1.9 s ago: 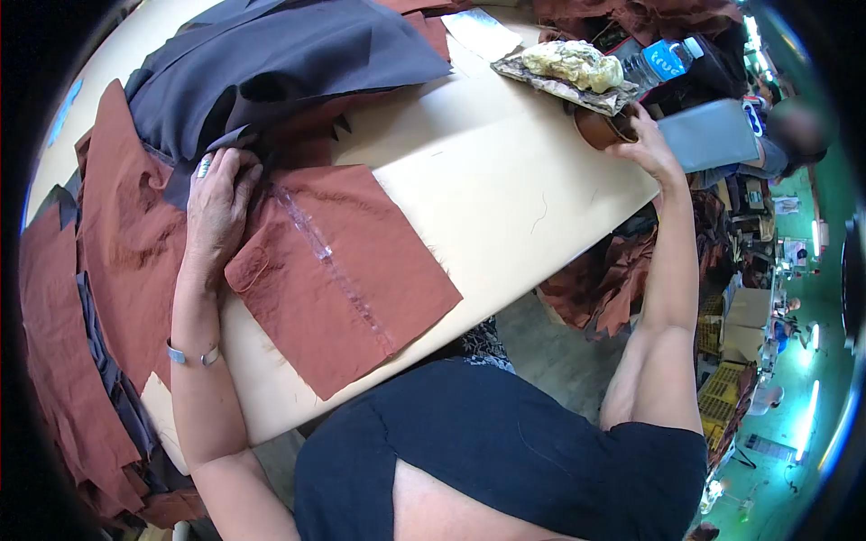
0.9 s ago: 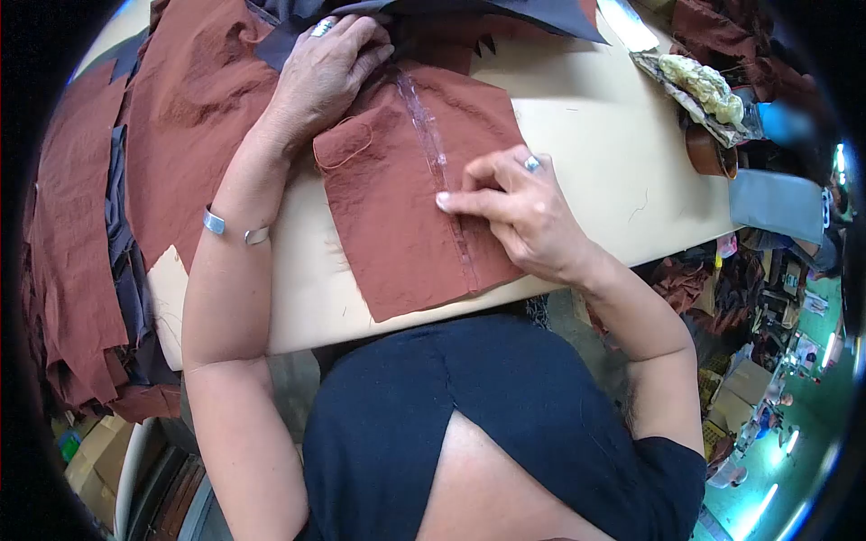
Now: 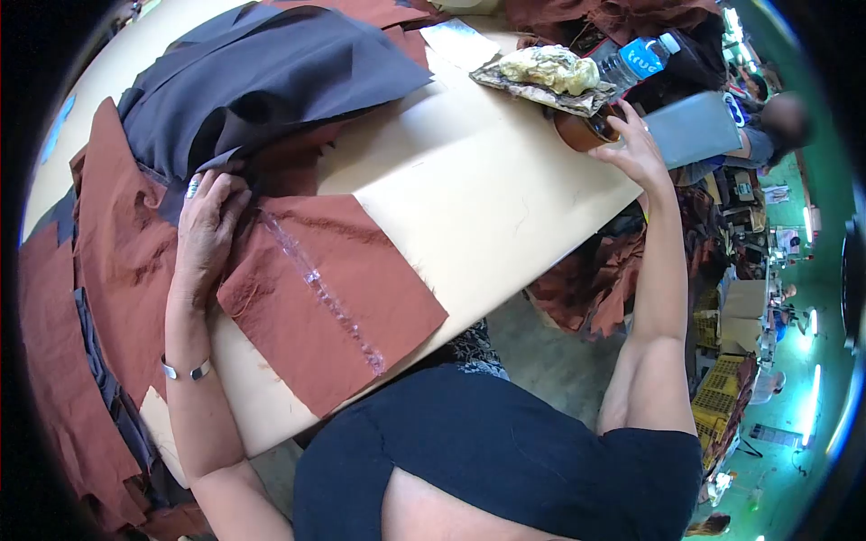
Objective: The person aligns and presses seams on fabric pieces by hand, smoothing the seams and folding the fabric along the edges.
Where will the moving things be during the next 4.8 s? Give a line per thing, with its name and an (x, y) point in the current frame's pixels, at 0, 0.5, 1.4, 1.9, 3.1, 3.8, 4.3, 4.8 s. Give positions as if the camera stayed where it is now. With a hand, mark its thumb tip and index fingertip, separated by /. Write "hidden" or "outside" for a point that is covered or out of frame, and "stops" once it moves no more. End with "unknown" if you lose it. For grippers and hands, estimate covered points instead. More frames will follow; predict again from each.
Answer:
rust-brown sewn fabric piece with dark lining: (257, 169) (228, 181) (226, 196) (231, 201) (236, 218) (180, 169) (177, 203) (209, 240)
left hand: (241, 195)/(237, 188) (239, 205)/(225, 196) (221, 224)/(212, 210) (220, 224)/(210, 211) (218, 225)/(213, 209) (212, 223)/(217, 197) (170, 237)/(173, 218) (187, 344)/(191, 332)
right hand: (593, 154)/(606, 120) (609, 158)/(617, 132) (284, 210)/(249, 218) (301, 245)/(267, 259) (335, 345)/(309, 360) (255, 90)/(209, 51) (233, 258)/(147, 230) (277, 99)/(241, 43)

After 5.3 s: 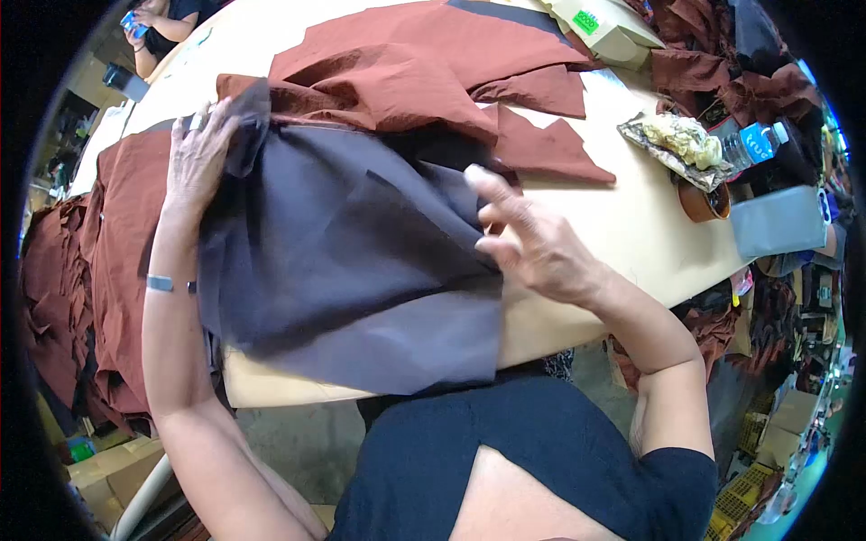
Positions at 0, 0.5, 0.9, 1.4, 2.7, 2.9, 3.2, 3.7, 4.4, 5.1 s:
rust-brown sewn fabric piece with dark lining: (352, 183) (368, 173) (356, 190) (353, 203) (368, 168) (343, 181) (345, 197) (332, 194) (320, 189) (309, 185)
left hand: (229, 141)/(240, 121) (333, 203)/(349, 188) (448, 259)/(454, 237) (296, 243)/(309, 238) (421, 257)/(433, 210) (420, 260)/(430, 217) (420, 268)/(421, 249) (417, 273)/(389, 201) unknown
right hand: (495, 235)/(474, 169) (552, 185)/(532, 108) (500, 167)/(494, 105) (497, 165)/(480, 111) (709, 223)/(725, 199) (712, 235)/(722, 217) (494, 262)/(474, 240) (434, 241)/(410, 222) (428, 226)/(404, 220) (466, 263)/(439, 262)

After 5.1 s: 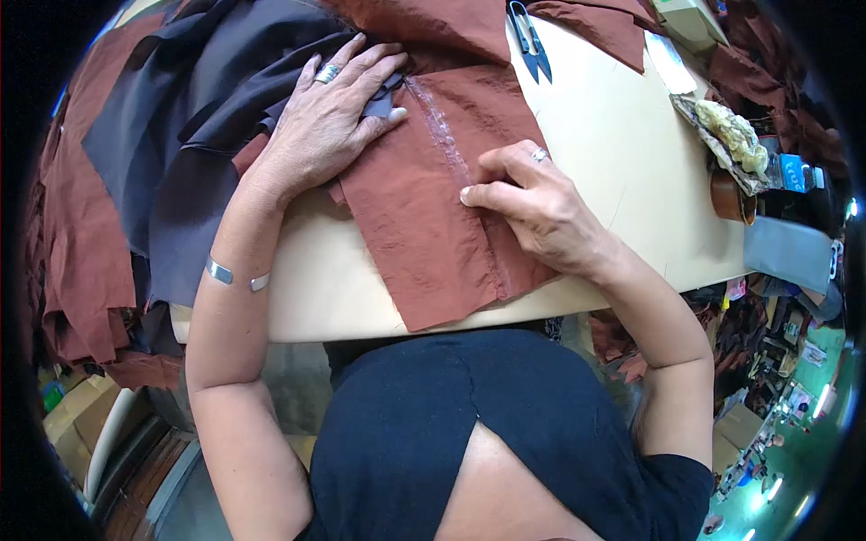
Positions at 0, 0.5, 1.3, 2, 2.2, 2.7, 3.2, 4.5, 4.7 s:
rust-brown sewn fabric piece with dark lining: (304, 61) (327, 51) (366, 38) (358, 30) (356, 36) (312, 64) (309, 73) (343, 32) (332, 38)
right hand: (496, 188)/(463, 179) (510, 239)/(483, 208) (746, 241)/(769, 222) (739, 240)/(752, 225) (721, 235)/(722, 212) (508, 224)/(473, 213) (527, 288)/(501, 280) (735, 232)/(743, 211) (607, 140)/(591, 114)

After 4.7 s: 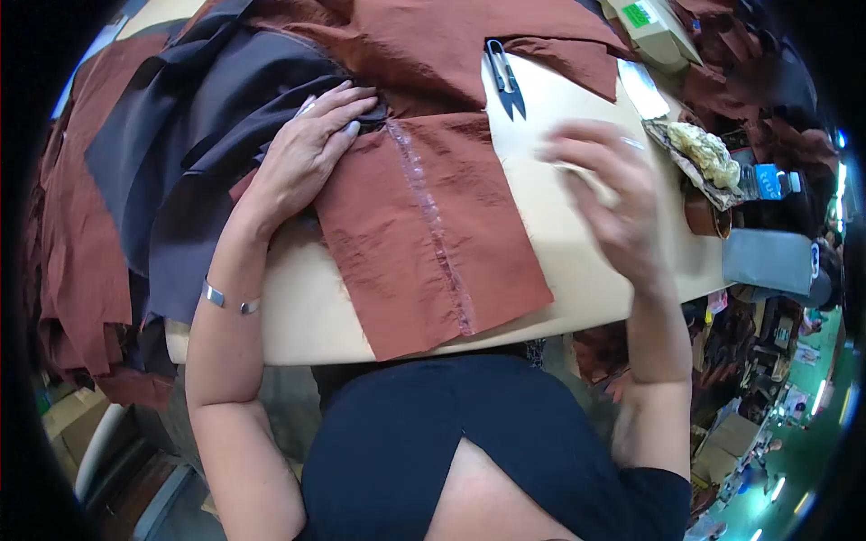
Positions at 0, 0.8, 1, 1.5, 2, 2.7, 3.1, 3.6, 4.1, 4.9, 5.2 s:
rust-brown sewn fabric piece with dark lining: (325, 78) (330, 80) (333, 81) (332, 83) (333, 85) (346, 137) (345, 134) (345, 76) (345, 77) (349, 70) (354, 70)
left hand: (350, 127)/(367, 101) (330, 122)/(363, 93) (331, 122)/(366, 94) (334, 124)/(369, 95) (339, 123)/(369, 96) (336, 120)/(370, 96) (334, 117)/(369, 95) (330, 128)/(367, 102) (339, 129)/(370, 105) (332, 124)/(363, 97) (333, 122)/(364, 97)
right hand: (572, 173)/(556, 150) (412, 140)/(380, 129) (424, 151)/(388, 145) (435, 184)/(406, 177) (445, 204)/(406, 190) (479, 300)/(446, 277) (489, 337)/(464, 331) (475, 329)/(459, 305) (459, 320)/(449, 291) (643, 245)/(653, 214) (703, 166)/(740, 127)

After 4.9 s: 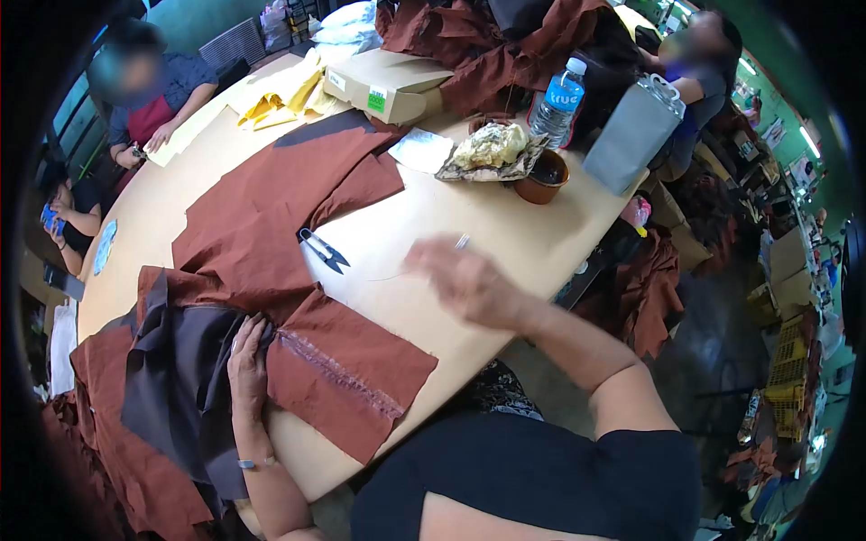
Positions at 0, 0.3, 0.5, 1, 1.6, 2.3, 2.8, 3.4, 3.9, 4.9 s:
rust-brown sewn fabric piece with dark lining: (244, 311) (246, 309) (246, 309) (247, 312) (249, 311) (249, 313) (226, 330) (228, 344) (216, 336) (225, 391)
cardboard scrap with yellowish glue lump: (491, 150) (491, 150) (483, 151) (527, 146) (530, 148) (534, 150) (537, 148) (523, 156) stops
left hand: (257, 346)/(261, 321) (257, 345)/(261, 321) (256, 346)/(261, 321) (254, 349)/(260, 322) (256, 348)/(261, 323) (256, 350)/(260, 323) (259, 351)/(249, 324) (255, 357)/(261, 340) (233, 370)/(223, 354) (212, 462)/(215, 462)
right hand: (439, 286)/(408, 272) (488, 159)/(482, 100) (489, 165)/(484, 104) (530, 161)/(557, 117) (531, 146)/(538, 128) (546, 152)/(554, 133) (552, 146)/(566, 138) (291, 231)/(256, 189) (272, 229)/(239, 200) (251, 272)/(216, 237)

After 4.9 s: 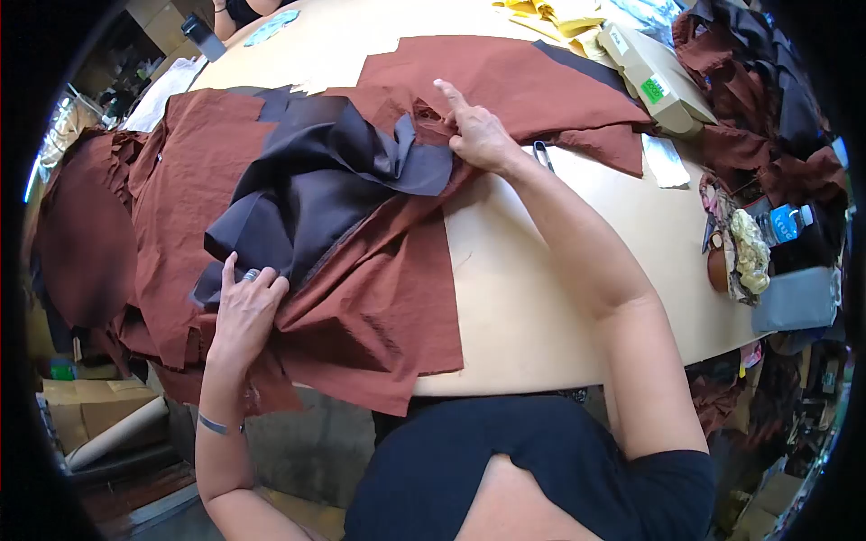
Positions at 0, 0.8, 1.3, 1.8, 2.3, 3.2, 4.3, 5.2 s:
rust-brown sewn fabric piece with dark lining: (345, 230) (293, 220) (295, 248) (313, 229) (356, 221) (388, 212) (402, 209) (405, 212)
left hand: (269, 290)/(273, 291) (425, 167)/(416, 154) (429, 273)/(419, 244) (388, 257)/(385, 245) (451, 316)/(453, 286) (415, 256)/(419, 242) (440, 260)/(447, 238) (485, 255)/(491, 238)
right hand: (457, 137)/(443, 80) (503, 222)/(491, 151) (507, 199)/(464, 123) (502, 188)/(499, 100) (528, 205)/(526, 141) (506, 192)/(495, 145) (542, 225)/(525, 193) (546, 221)/(532, 190)

